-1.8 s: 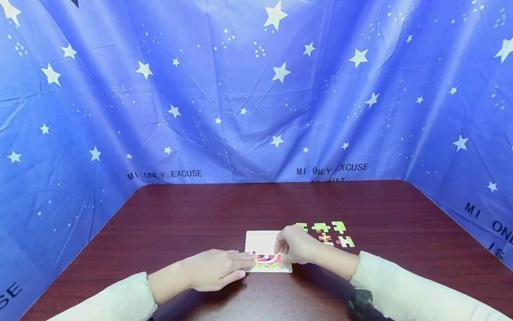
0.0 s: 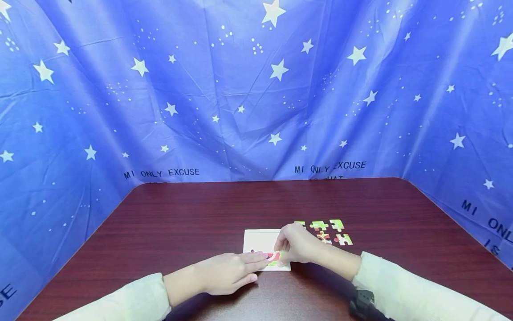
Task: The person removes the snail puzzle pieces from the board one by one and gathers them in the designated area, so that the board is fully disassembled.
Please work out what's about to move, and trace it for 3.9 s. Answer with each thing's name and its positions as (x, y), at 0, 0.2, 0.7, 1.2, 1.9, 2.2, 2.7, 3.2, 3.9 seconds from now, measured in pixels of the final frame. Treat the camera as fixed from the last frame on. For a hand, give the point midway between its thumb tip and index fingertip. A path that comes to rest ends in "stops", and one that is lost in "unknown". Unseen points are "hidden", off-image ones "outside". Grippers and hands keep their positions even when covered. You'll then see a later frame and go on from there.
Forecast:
green and pink corner puzzle piece: (278, 259) (278, 258) (279, 258) (280, 256) (298, 263) (318, 263) (345, 256) (351, 256) (352, 257)
right hand: (282, 260) (282, 260) (282, 258) (281, 254) (300, 259) (319, 257) (348, 253) (354, 253) (354, 250)

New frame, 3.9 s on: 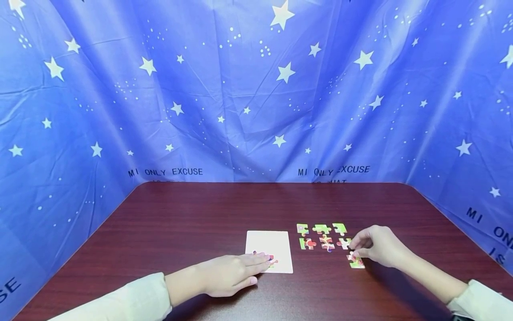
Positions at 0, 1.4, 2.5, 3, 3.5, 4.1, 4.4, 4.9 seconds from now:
right hand: (357, 255) (277, 263) (277, 264) (274, 259) (274, 259) (273, 259) (273, 259) (277, 257)

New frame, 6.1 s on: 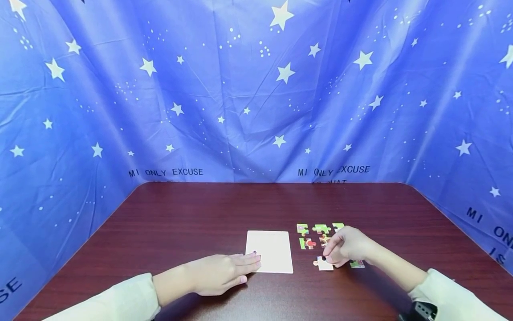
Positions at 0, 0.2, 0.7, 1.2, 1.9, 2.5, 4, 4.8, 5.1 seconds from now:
red, purple and green edge puzzle piece: (324, 264) (331, 262) stops
right hand: (331, 263) (338, 261) (340, 260) (340, 262) (333, 252) (280, 257) (267, 264) (265, 265) (261, 262)

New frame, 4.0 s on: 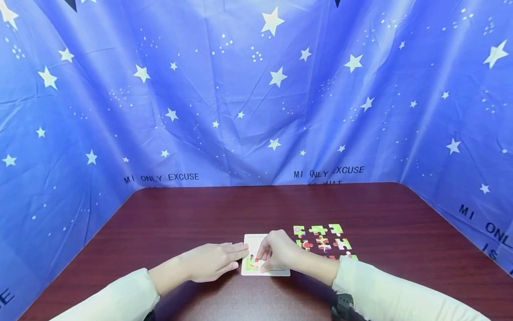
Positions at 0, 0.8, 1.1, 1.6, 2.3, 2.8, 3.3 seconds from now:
lime green corner puzzle piece: (252, 263) (251, 262) (251, 263) (251, 263) (264, 260) (290, 259) (308, 261)
right hand: (264, 267) (262, 267) (258, 264) (253, 262) (266, 257) (290, 256) (310, 261)

